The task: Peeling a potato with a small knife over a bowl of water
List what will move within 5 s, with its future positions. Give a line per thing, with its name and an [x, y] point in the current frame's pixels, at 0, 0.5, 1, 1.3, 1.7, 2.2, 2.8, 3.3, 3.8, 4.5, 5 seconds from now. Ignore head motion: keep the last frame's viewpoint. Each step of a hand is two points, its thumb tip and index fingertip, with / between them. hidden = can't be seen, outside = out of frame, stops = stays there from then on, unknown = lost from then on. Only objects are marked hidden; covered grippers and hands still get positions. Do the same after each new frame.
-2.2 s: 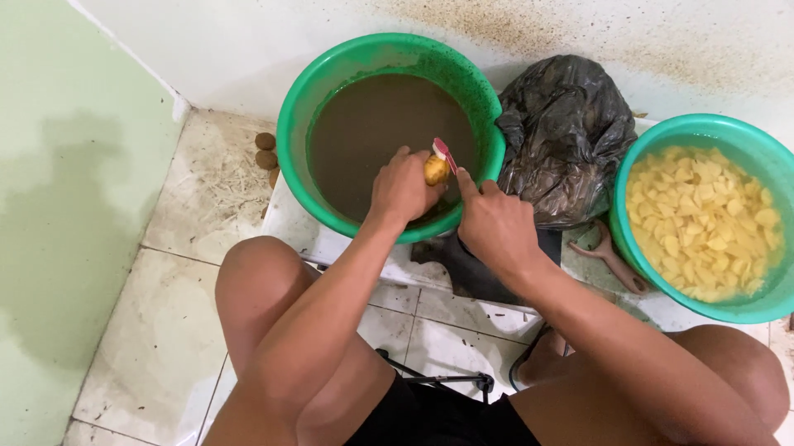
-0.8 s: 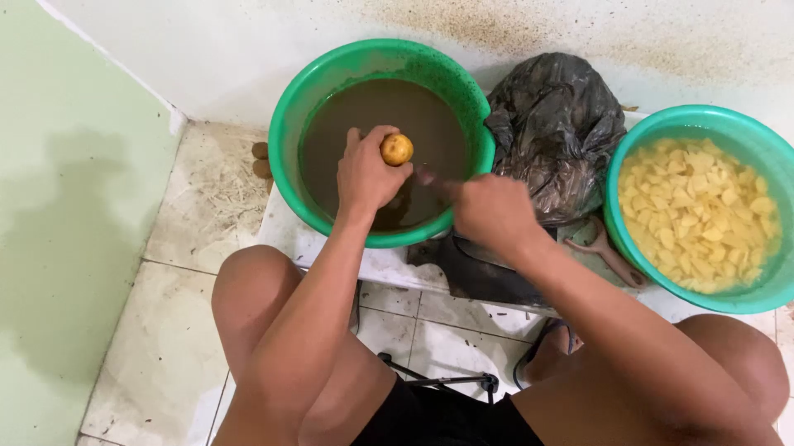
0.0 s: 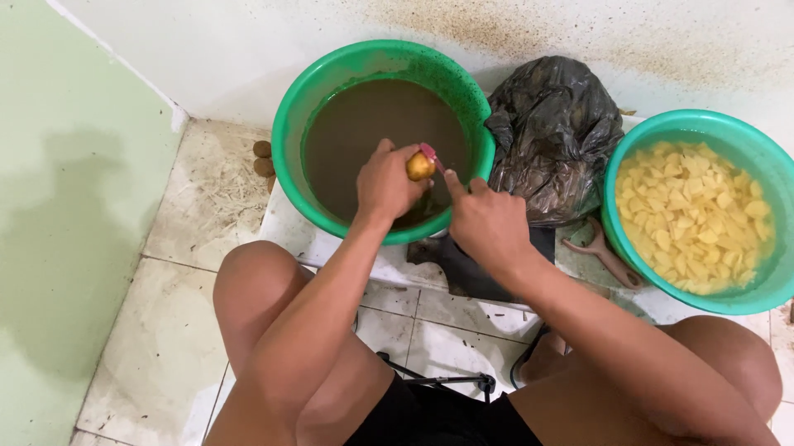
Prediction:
small yellow potato: [419, 166] [416, 163] [409, 162] [408, 162] [409, 154] [407, 151] [415, 160] [405, 143] [378, 151] [371, 141] [412, 136]
pink toothbrush: [438, 164] [433, 161] [433, 167] [432, 166] [440, 167] [435, 192] [435, 169] [435, 175] [423, 172] [424, 186] [444, 177]
left hand: [427, 180]/[422, 154] [426, 176]/[409, 153] [419, 178]/[409, 156] [417, 180]/[410, 158] [417, 174]/[404, 143] [419, 170]/[405, 136] [430, 175]/[422, 154] [415, 167]/[397, 130] [399, 171]/[385, 133] [386, 166]/[371, 125] [424, 158]/[413, 118]
right hand: [467, 205]/[450, 183] [463, 215]/[443, 178] [462, 218]/[443, 182] [462, 216]/[444, 180] [466, 209]/[451, 179] [465, 197]/[454, 196] [466, 207]/[450, 182] [453, 188]/[449, 181] [445, 194]/[434, 186] [447, 201]/[432, 192] [474, 206]/[458, 196]

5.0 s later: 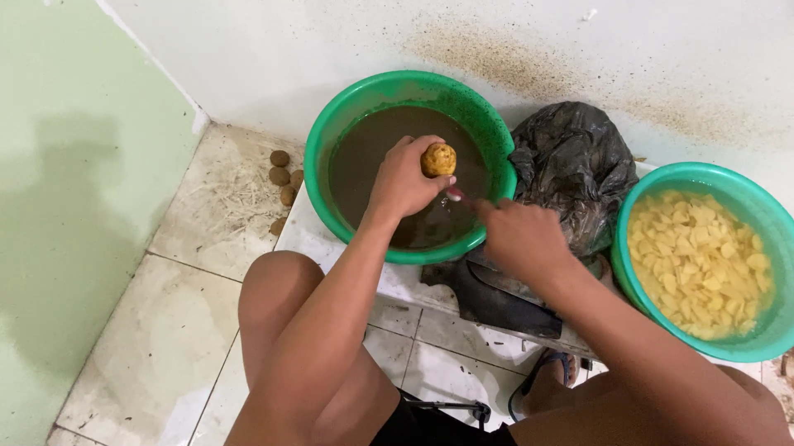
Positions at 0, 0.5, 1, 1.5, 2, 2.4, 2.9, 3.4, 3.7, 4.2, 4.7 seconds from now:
small yellow potato: [438, 160] [435, 188] [444, 188] [439, 194] [442, 196] [440, 192] [442, 187] [435, 182] [448, 192] stops
pink toothbrush: [465, 201] [483, 185] [472, 193] [473, 200] [473, 202] [466, 191] [475, 190] [478, 197] [476, 197] stops
left hand: [448, 181]/[440, 143] [447, 208]/[439, 167] [458, 207]/[448, 168] [451, 219]/[446, 179] [451, 219]/[445, 181] [452, 211]/[442, 175] [452, 209]/[443, 172] [445, 199]/[436, 163] [454, 209]/[448, 171] [454, 203]/[445, 162] [457, 207]/[449, 173]
right hand: [493, 231]/[477, 220] [514, 223]/[499, 190] [500, 233]/[485, 205] [498, 246]/[486, 213] [493, 247]/[482, 216] [487, 236]/[477, 206] [495, 235]/[484, 204] [500, 240]/[486, 215] [497, 242]/[483, 212] [494, 244]/[484, 210] [487, 245]/[479, 213]

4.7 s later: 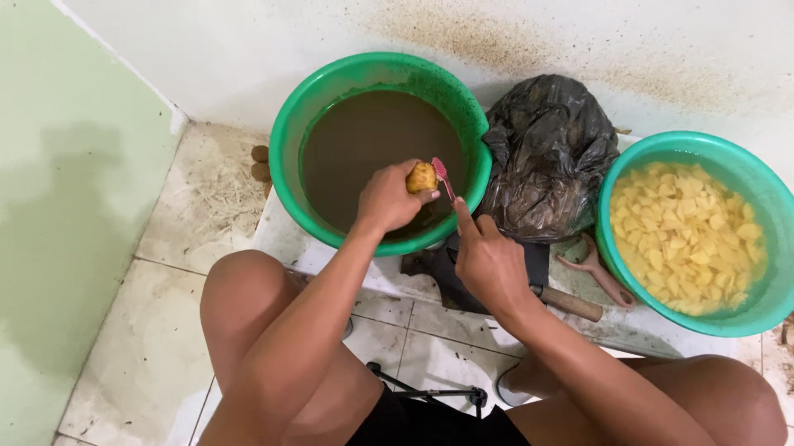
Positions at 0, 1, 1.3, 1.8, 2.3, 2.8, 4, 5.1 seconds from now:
small yellow potato: [422, 178] [403, 160] [409, 154] [422, 173] [429, 181] [431, 176] [433, 181] [411, 169]
pink toothbrush: [448, 187] [427, 195] [471, 171] [436, 183] [457, 189] [466, 191] [457, 194] [440, 198]
left hand: [433, 195]/[423, 161] [414, 183]/[400, 145] [418, 170]/[405, 143] [436, 187]/[422, 158] [443, 202]/[435, 165] [443, 200]/[435, 157] [440, 204]/[438, 165] [421, 183]/[412, 145]
right hand: [466, 233]/[456, 200] [451, 211]/[452, 215] [494, 211]/[473, 183] [466, 232]/[448, 198] [481, 242]/[466, 206] [490, 233]/[478, 202] [481, 238]/[469, 206] [466, 213]/[451, 201]

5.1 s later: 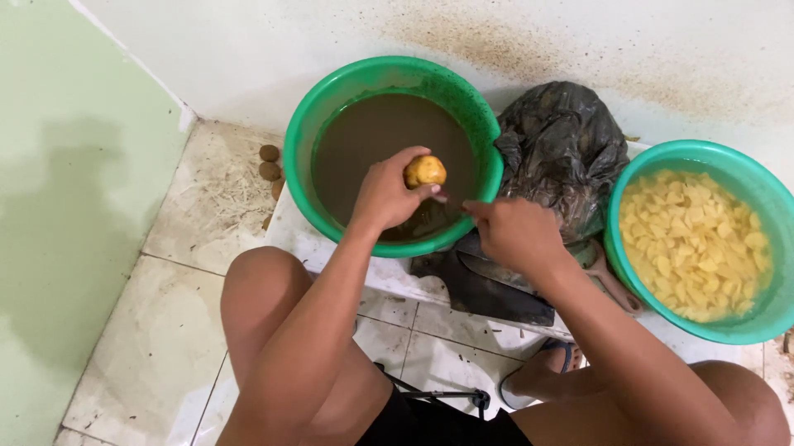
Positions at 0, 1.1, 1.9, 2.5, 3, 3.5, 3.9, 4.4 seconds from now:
small yellow potato: [426, 172] [453, 193] [448, 189] [445, 183] [437, 177] stops
pink toothbrush: [453, 202] [480, 194] [471, 194] [468, 188] [463, 185] [458, 187] [445, 200] [462, 190]
left hand: [435, 186]/[426, 149] [455, 209]/[449, 170] [458, 199]/[445, 169] [456, 201]/[445, 171] [453, 193]/[437, 162] [451, 194]/[439, 160] [449, 193]/[437, 169] [449, 192]/[438, 158]
right hand: [478, 217]/[463, 205] [501, 232]/[492, 209] [491, 231]/[480, 207] [486, 230]/[474, 210] [483, 228]/[468, 205] [482, 229]/[466, 203] [481, 234]/[464, 211] [490, 225]/[475, 201]

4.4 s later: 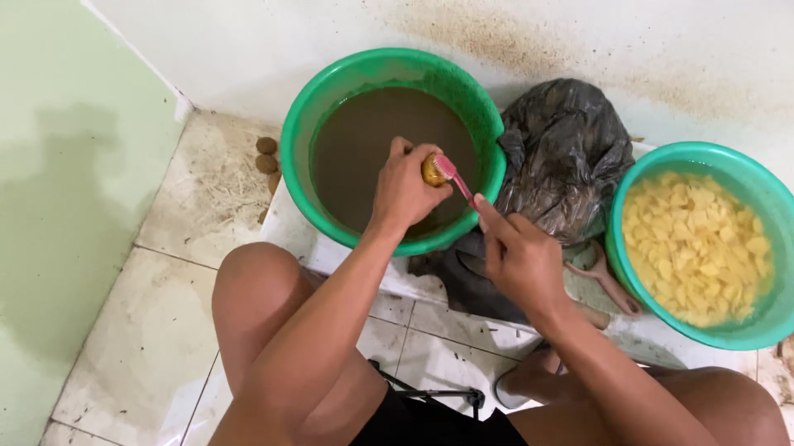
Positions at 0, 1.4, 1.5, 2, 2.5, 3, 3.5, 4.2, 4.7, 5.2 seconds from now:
small yellow potato: [434, 170] [436, 169] [433, 171] [439, 163] [450, 172] [448, 178] [442, 171] stops
pink toothbrush: [462, 186] [463, 174] [479, 179] [459, 203] [491, 187] [473, 188] [489, 185] stops
left hand: [448, 188]/[437, 153] [438, 193]/[436, 159] [434, 186]/[436, 153] [441, 180]/[442, 141] [451, 194]/[458, 153] [454, 197]/[455, 160] [449, 189]/[448, 149] [450, 190]/[440, 153] stops
right hand: [490, 222]/[475, 197] [486, 216]/[475, 202] [500, 202]/[489, 182] [475, 210]/[473, 212] [524, 224]/[507, 196] [508, 214]/[492, 201] [514, 209]/[500, 193] stops

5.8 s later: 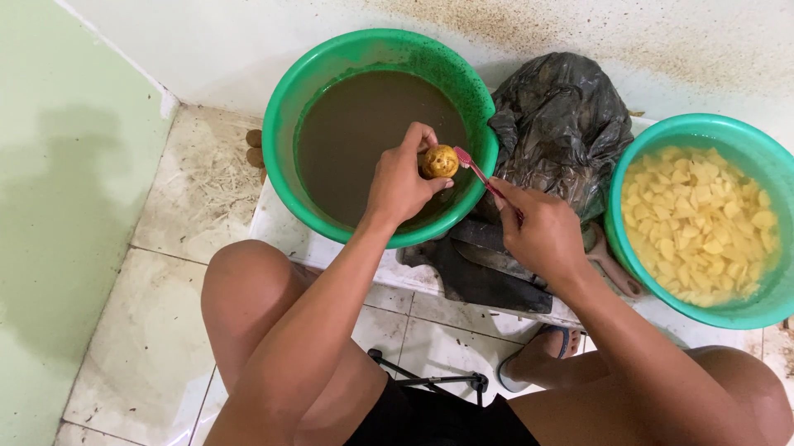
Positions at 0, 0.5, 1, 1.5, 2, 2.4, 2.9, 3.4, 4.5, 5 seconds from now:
small yellow potato: [440, 161] [439, 155] [444, 151] [443, 151] [447, 158] [450, 160] [445, 160] [438, 162] [444, 170] [421, 150]
pink toothbrush: [481, 177] [474, 171] [444, 199] [476, 164] [503, 173] [501, 178] [492, 178] [470, 169] [463, 169] [477, 157]
left hand: [450, 185]/[431, 148] [451, 179]/[436, 142] [452, 174]/[438, 142] [447, 173]/[441, 130] [455, 182]/[441, 145] [459, 184]/[436, 151] [455, 183]/[444, 143] [461, 182]/[449, 145] [461, 187]/[444, 159] [438, 169]/[429, 134]
right hand: [500, 198]/[489, 179] [492, 192]/[484, 178] [453, 204]/[466, 210] [495, 184]/[485, 174] [529, 199]/[521, 180] [524, 198]/[513, 181] [513, 203]/[507, 183] [496, 206]/[486, 188] [483, 214]/[473, 192] [497, 191]/[488, 172]

